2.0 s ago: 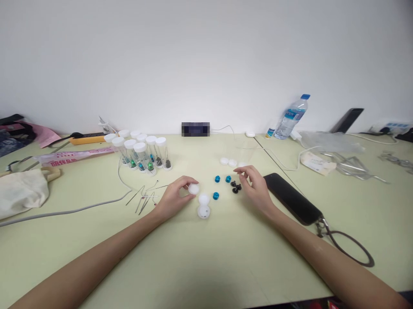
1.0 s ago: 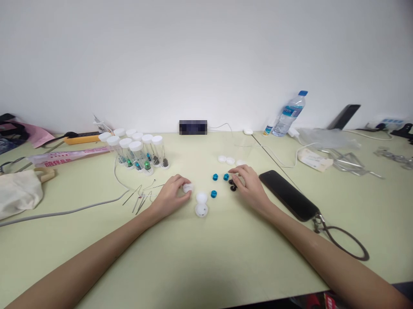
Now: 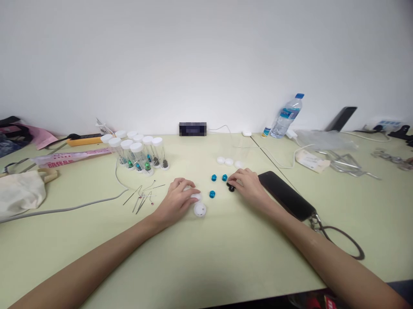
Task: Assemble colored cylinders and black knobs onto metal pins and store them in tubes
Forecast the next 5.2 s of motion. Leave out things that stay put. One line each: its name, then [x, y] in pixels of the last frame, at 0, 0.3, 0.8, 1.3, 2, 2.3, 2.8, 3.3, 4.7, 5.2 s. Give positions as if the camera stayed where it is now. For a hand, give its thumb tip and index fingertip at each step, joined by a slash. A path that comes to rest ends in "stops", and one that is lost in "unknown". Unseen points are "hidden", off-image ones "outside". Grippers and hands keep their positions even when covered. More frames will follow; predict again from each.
small silver screwdriver: hidden hidden hidden hidden hidden hidden hidden [141, 185] [202, 222] [203, 229]
left hand: [195, 197]/[201, 195] [183, 193]/[189, 190] [156, 191]/[161, 191] [216, 219]/[229, 221] [187, 214]/[190, 215] [181, 203]/[183, 201] [170, 186]/[172, 190] [140, 183]/[145, 187] [200, 224]/[196, 230] [205, 232]/[202, 230]
right hand: [230, 180]/[228, 184] [232, 177]/[228, 180] [227, 185]/[220, 184] [221, 191]/[216, 206] [222, 183]/[222, 186] [221, 181]/[220, 185] [220, 183]/[217, 187] [218, 183]/[214, 188] [206, 222]/[203, 228] [207, 228]/[206, 232]

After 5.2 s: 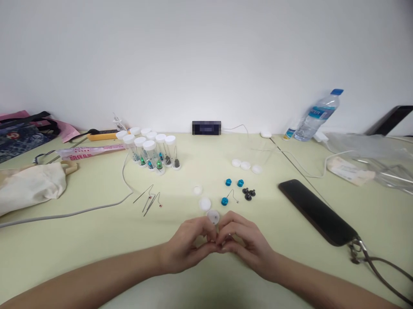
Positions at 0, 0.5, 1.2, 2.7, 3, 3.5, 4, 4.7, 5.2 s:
small white dish of screws: [213, 217] [213, 217] [212, 223] [213, 226] [214, 224] [213, 223] stops
small silver screwdriver: [217, 245] [226, 229] [224, 217] [218, 227] [218, 225] stops
left hand: [220, 247]/[216, 245] [213, 233]/[213, 208] [213, 228]/[215, 218] [214, 230]/[220, 217] [212, 227]/[219, 216] [212, 226]/[218, 216] stops
right hand: [222, 245]/[221, 249] [232, 224]/[225, 234] [230, 213]/[230, 218] [223, 232]/[219, 233] [226, 231]/[220, 233] [225, 232]/[218, 233] [228, 231]/[220, 233] [227, 228]/[221, 229] [229, 226]/[222, 226]

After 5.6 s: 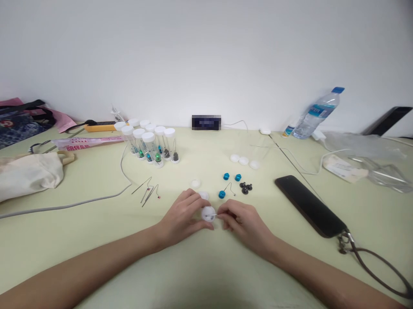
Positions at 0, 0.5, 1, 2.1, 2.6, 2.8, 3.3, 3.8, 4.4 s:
small white dish of screws: [208, 214] [210, 223] [214, 220] stops
bent metal pin with bead: [229, 185] [229, 185] [227, 177] [227, 165] [227, 164] [224, 167] [223, 169] [226, 171] hidden
small silver screwdriver: [217, 215] [245, 190] [247, 190] [235, 192] [234, 191] [233, 191] [231, 191] [231, 192] [228, 196]
left hand: [214, 227]/[210, 211] [218, 220]/[217, 200] [224, 195]/[227, 195] [229, 187]/[232, 185] [228, 186]/[233, 185] [228, 187]/[232, 186] [227, 187]/[230, 189] [226, 189]/[228, 190] [221, 195]/[226, 197]
right hand: [222, 213]/[220, 220] [248, 192]/[247, 196] [252, 193]/[250, 196] [245, 195]/[239, 198] [243, 196]/[238, 196] [242, 195]/[239, 196] [240, 196]/[237, 198] [241, 197]/[234, 198] [235, 200]/[232, 205]

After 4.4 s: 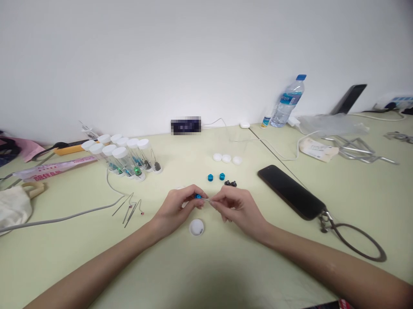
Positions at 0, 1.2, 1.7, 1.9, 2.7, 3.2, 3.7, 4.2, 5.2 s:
blue metal cylinder: [199, 197] [191, 189] [193, 192] [193, 192] [196, 193] [195, 193] [193, 192] [195, 195] [198, 197]
left hand: [201, 200]/[207, 200] [200, 190]/[200, 195] [204, 193]/[202, 199] [202, 195]/[202, 199] [203, 197]/[203, 195] [205, 194]/[203, 199] [203, 192]/[200, 198] [207, 196]/[203, 200] [210, 201]/[205, 201]
right hand: [214, 203]/[213, 208] [216, 197]/[212, 193] [220, 201]/[212, 201] [215, 198]/[210, 204] [218, 194]/[209, 195] [218, 199]/[210, 201] [217, 200]/[208, 196] [218, 198]/[211, 198] [220, 195]/[211, 196]

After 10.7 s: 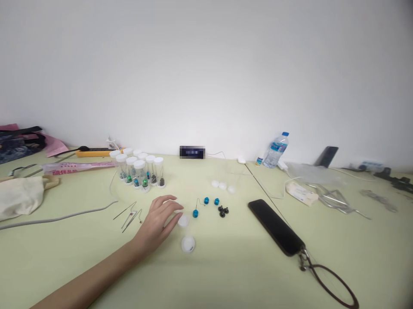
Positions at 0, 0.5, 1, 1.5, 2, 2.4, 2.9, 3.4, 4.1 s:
bent metal pin with bead: [197, 202] [197, 202] [197, 202] [197, 202] [198, 202] [197, 227] [196, 221] [216, 243] [198, 255]
blue metal cylinder: [195, 213] [195, 213] [195, 213] [195, 213] [196, 213] [193, 221] [197, 226] [209, 250] [202, 243]
small silver screwdriver: hidden hidden hidden [198, 224] [203, 216] [220, 204] [213, 204] [212, 203] [209, 205]
left hand: [178, 215]/[183, 212] [170, 208]/[177, 200] [183, 215]/[186, 204] [186, 223]/[187, 218] [196, 215]/[196, 212] [191, 222]/[198, 219] [196, 225]/[202, 228] [208, 250]/[216, 260] [206, 245]/[208, 251]

